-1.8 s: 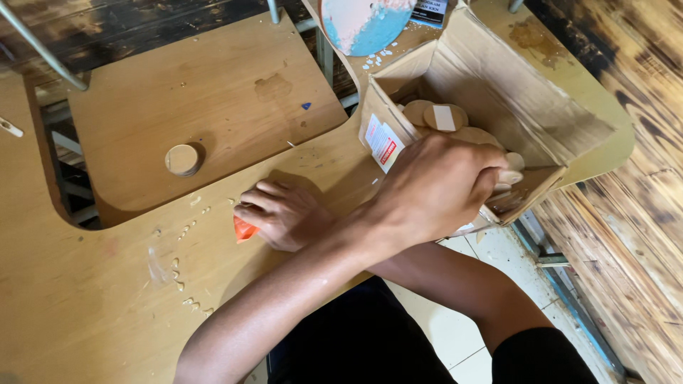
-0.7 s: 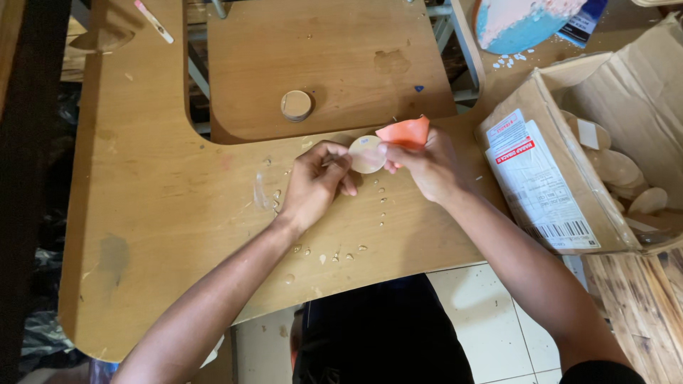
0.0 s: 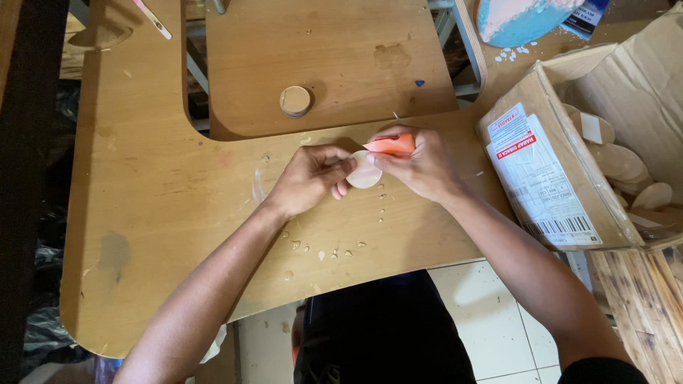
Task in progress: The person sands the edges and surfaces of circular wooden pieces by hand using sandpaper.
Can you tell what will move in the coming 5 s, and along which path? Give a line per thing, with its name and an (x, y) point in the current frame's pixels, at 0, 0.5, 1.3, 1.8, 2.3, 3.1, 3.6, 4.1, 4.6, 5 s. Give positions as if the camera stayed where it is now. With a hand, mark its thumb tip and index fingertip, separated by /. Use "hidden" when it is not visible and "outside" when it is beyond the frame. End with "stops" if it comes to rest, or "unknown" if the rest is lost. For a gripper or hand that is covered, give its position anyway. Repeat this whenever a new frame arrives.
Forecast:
round wooden disc: (364, 170) (354, 156) (361, 151) (362, 156) (354, 153) (357, 155) (355, 157) (352, 151) (350, 145) (346, 140)
folded orange sandpaper: (392, 144) (374, 168) (389, 143) (391, 147) (375, 165) (372, 172) (373, 166) (372, 160) (369, 161) (359, 169)
left hand: (352, 167)/(360, 167) (347, 156)/(353, 156) (350, 153)/(351, 155) (352, 156)/(356, 157) (345, 153)/(352, 154) (351, 159)/(358, 157) (351, 160)/(358, 158) (343, 154)/(346, 151) (344, 154)/(342, 149) (336, 147)/(333, 148)
right hand: (375, 160)/(371, 142) (376, 162)/(353, 149) (367, 164)/(371, 161) (385, 138)/(371, 125) (380, 160)/(354, 151) (379, 157)/(355, 151) (372, 150)/(354, 147) (379, 159)/(354, 150) (378, 148)/(359, 142) (372, 158)/(349, 154)

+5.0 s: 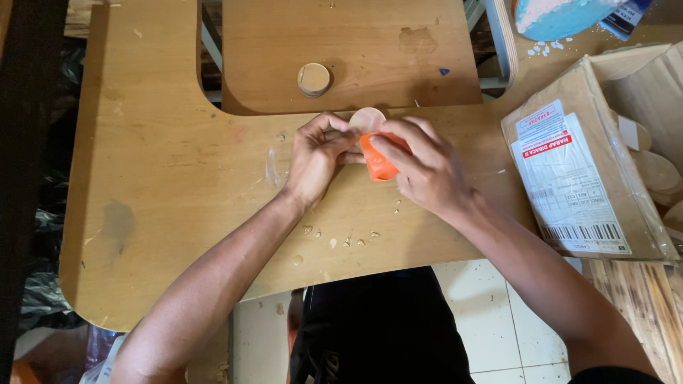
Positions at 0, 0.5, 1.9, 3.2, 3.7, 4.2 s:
left hand: (356, 131)/(353, 131) (357, 130)/(355, 132) (365, 140)/(369, 136) (365, 139)/(370, 137) (356, 138)/(358, 135) (360, 140)/(356, 130)
right hand: (394, 145)/(372, 140) (403, 142)/(385, 130) (400, 141)/(378, 134) (404, 135)/(385, 125) (401, 140)/(379, 134) (396, 148)/(374, 140)

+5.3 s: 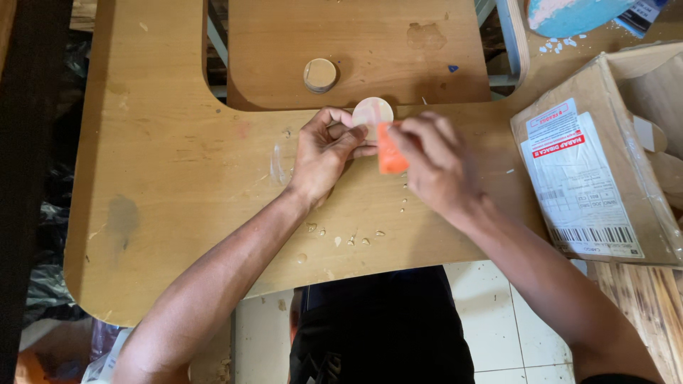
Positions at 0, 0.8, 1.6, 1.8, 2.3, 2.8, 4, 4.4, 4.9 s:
left hand: (366, 128)/(360, 122) (367, 127)/(361, 123) (368, 129)/(365, 124) (373, 134)/(374, 124) (373, 139)/(379, 114) (362, 131)/(367, 119) (362, 130)/(362, 124) (361, 131)/(364, 125) (363, 136)/(367, 129)

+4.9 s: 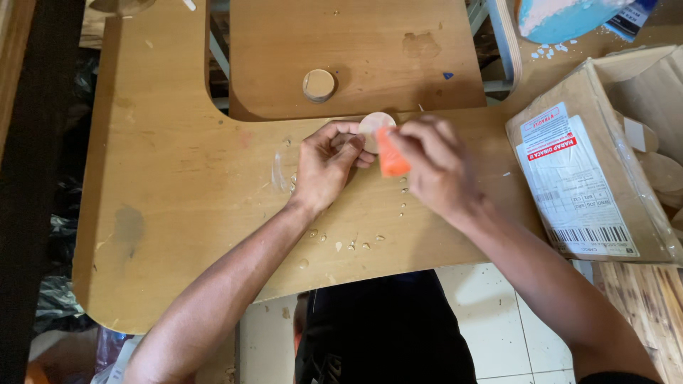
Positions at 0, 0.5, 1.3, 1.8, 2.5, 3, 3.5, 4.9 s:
round wooden disc: (376, 131) (377, 131) (380, 128) (376, 121) (368, 119) (368, 123) (378, 123) (385, 126)
folded orange sandpaper: (392, 153) (382, 164) (396, 154) (390, 156) (389, 154) (397, 148) (387, 156) (393, 150)
left hand: (361, 138)/(365, 132) (363, 134)/(371, 127) (360, 138)/(369, 131) (362, 134)/(365, 127) (365, 139)/(359, 129) (367, 140)/(367, 126) (373, 144)/(379, 124) (375, 148)/(382, 130)
right hand: (410, 142)/(389, 135) (398, 150)/(373, 145) (418, 142)/(387, 135) (411, 146)/(385, 137) (407, 143)/(380, 134) (418, 138)/(388, 127) (409, 145)/(378, 135) (409, 142)/(387, 131)

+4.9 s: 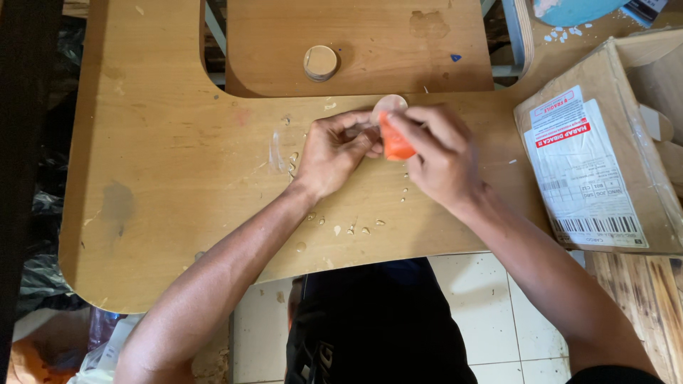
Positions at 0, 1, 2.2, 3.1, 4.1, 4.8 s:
round wooden disc: (390, 111) (377, 111) (378, 118) (374, 123) (368, 120) (367, 133)
folded orange sandpaper: (397, 137) (394, 142) (417, 126) (408, 124) (407, 132) (398, 140)
left hand: (378, 134)/(386, 115) (365, 126)/(371, 118) (363, 124)/(369, 116) (368, 138)/(359, 143) (362, 121)/(367, 125) (383, 134)/(385, 132)
right hand: (413, 129)/(392, 116) (420, 133)/(388, 121) (414, 123)/(399, 108) (413, 125)/(417, 143) (400, 136)/(399, 143) (396, 133)/(386, 120)

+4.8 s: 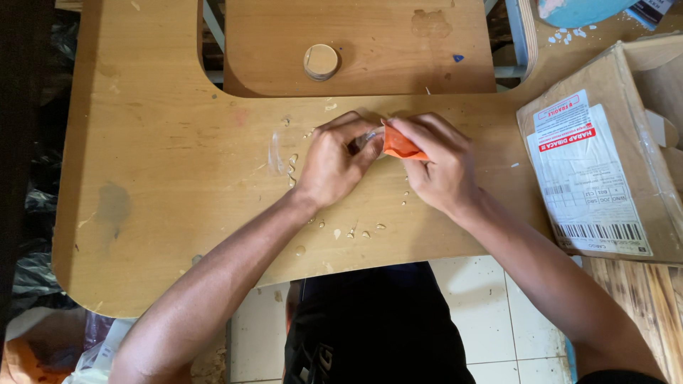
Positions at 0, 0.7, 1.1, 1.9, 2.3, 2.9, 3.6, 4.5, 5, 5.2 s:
round wooden disc: (369, 135) (370, 130) (368, 131) (373, 128) (374, 125) (375, 122) (372, 123) (369, 131) stops
left hand: (386, 137)/(388, 135) (379, 132)/(384, 120) (376, 130)/(383, 119) (380, 131)/(386, 125) (378, 128)/(383, 120) (376, 127)/(377, 121) (372, 131)/(371, 124) (374, 136)/(365, 126) (373, 139)/(365, 123) (374, 137)/(364, 129)
right hand: (399, 136)/(389, 123) (408, 136)/(390, 118) (412, 135)/(388, 118) (419, 129)/(394, 115) (418, 129)/(397, 112) (419, 127)/(398, 109) (416, 126)/(399, 109) (412, 133)/(391, 117) (408, 133)/(392, 116) (406, 134)/(391, 116)

